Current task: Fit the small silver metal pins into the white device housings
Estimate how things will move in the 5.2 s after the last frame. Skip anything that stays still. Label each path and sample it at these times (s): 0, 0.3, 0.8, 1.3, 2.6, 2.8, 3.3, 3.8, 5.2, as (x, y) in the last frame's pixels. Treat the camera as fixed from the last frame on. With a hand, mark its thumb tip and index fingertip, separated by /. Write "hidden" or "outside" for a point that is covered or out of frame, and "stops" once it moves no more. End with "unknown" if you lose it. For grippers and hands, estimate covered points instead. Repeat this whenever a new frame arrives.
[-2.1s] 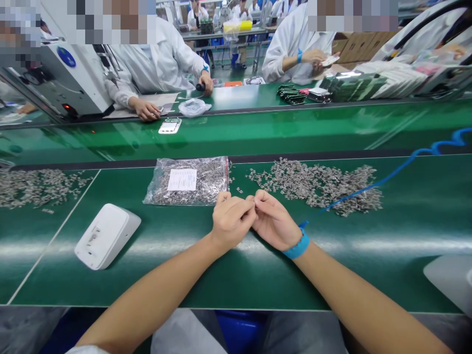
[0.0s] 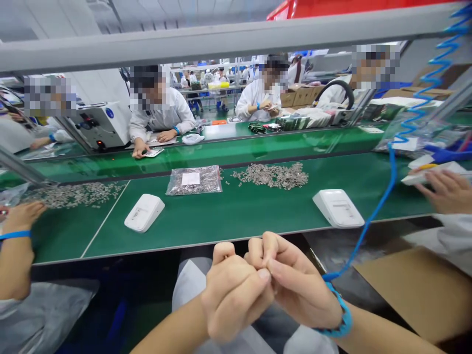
right hand: (272, 261)/(275, 270) (265, 300)/(273, 316) (222, 272)/(227, 277) (258, 243)/(263, 254) (264, 246)/(267, 254) (264, 247)/(268, 256) (266, 247)/(271, 256) (266, 243)/(271, 255) (268, 241)/(273, 248)

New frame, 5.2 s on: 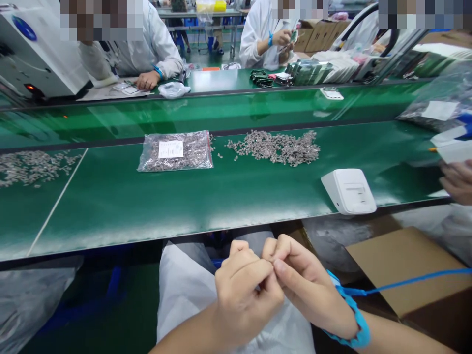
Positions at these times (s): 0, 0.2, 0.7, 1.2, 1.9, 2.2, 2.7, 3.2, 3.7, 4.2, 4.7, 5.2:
white device housing: (350, 191) (350, 191) (343, 186) (245, 202) (226, 211) (229, 210) (233, 206) (228, 205) (233, 203) (231, 205) (231, 207) (228, 209)
left hand: (265, 265)/(278, 280) (267, 264)/(278, 277) (248, 250)/(249, 258) (256, 254)/(259, 247) (240, 218)/(239, 216) (240, 218)/(239, 216) (241, 219)/(239, 214) (243, 219)/(242, 217) (241, 217)/(242, 217) (244, 223)/(242, 217) (242, 221)/(238, 223) (243, 220)/(238, 223)
right hand: (277, 258)/(282, 268) (276, 263)/(281, 270) (350, 190)/(351, 192) (254, 186)/(251, 190) (231, 195)/(233, 200) (234, 196)/(237, 199) (236, 196)/(234, 191) (244, 208)/(233, 206) (244, 208)/(234, 205) (244, 203)/(238, 202) (240, 195)/(243, 199) (241, 194)/(244, 198)

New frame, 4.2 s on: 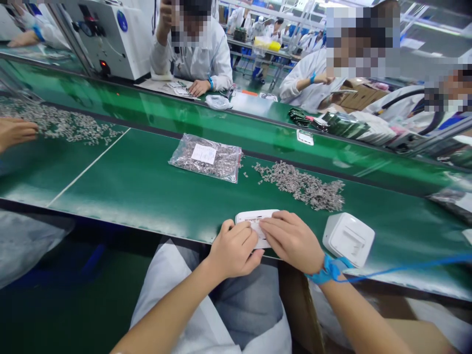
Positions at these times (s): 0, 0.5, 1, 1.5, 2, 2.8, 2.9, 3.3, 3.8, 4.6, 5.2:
white device housing: (259, 227) (255, 229) (253, 230) (252, 233) (254, 233) (87, 164) stops
white device housing: (349, 239) (349, 239) (349, 239) (349, 239) (349, 239) (290, 219) (253, 219) (246, 207) (250, 227) stops
left hand: (260, 249)/(257, 241) (258, 246)/(252, 246) (260, 245)/(253, 246) (258, 244)/(252, 245) (259, 244)/(252, 246) (184, 194)/(186, 190) (230, 220)/(234, 216) (242, 229)/(237, 221) (244, 237)/(232, 233) (240, 229)/(233, 231) (233, 226)/(235, 227)
right hand: (266, 228)/(259, 225) (259, 218)/(262, 223) (261, 218)/(263, 222) (260, 221)/(262, 223) (256, 218)/(263, 225) (264, 218)/(267, 216) (253, 199)/(254, 199) (244, 172)/(244, 173) (237, 176)/(238, 176) (237, 175)/(236, 175) (249, 194)/(244, 196)

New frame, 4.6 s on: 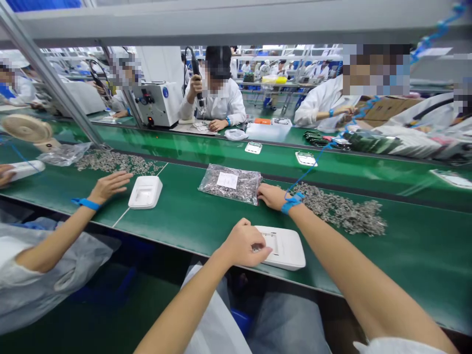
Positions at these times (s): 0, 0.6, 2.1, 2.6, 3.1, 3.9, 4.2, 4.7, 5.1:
white device housing: (278, 247) (274, 247) (273, 246) (268, 235) (267, 244) (272, 241) stops
left hand: (269, 250)/(261, 251) (261, 246)/(264, 247) (265, 242)/(264, 234) (265, 243)/(265, 238) (266, 243)/(264, 240) (265, 237)/(263, 239) (266, 237)/(263, 238) (266, 238)/(259, 242) (266, 240)/(260, 243)
right hand: (260, 196)/(259, 197) (274, 214)/(269, 217) (272, 235)/(271, 234) unknown

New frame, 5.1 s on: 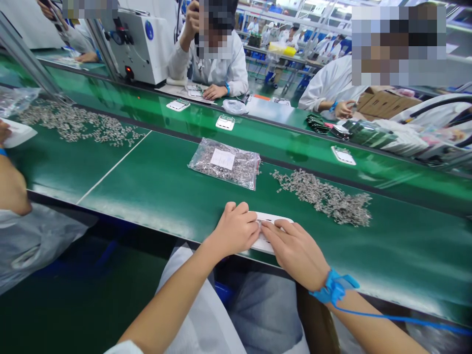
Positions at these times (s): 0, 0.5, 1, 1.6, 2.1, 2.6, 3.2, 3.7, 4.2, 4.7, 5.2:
white device housing: (268, 231) (266, 232) (180, 202) (113, 174) stops
left hand: (261, 228)/(253, 231) (260, 227)/(254, 231) (171, 202)/(168, 204) (354, 183)/(375, 188) (393, 132)/(417, 134) (412, 132)/(444, 133) (418, 149)/(393, 159) (403, 142)/(406, 157) (371, 139)/(384, 154) (372, 138)/(382, 151) (364, 142)/(385, 144)
right hand: (274, 237)/(260, 228) (274, 235)/(258, 227) (291, 218)/(285, 211) (423, 166)/(363, 186) (425, 119)/(387, 151) (431, 126)/(392, 154) (445, 138)/(376, 162) unknown

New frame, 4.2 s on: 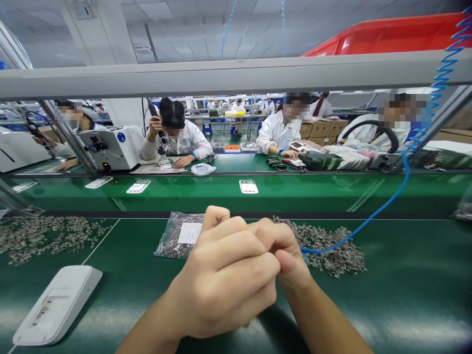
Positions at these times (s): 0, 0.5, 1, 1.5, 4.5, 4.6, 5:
left hand: (264, 254)/(275, 276) (266, 250)/(274, 270) (266, 249)/(279, 254) (267, 254)/(281, 255) unknown
right hand: (287, 263)/(269, 273) (282, 248)/(271, 271) (287, 234)/(270, 263) (287, 239)/(265, 261) (248, 207)/(252, 224) (250, 215)/(255, 230) (249, 196)/(250, 202)

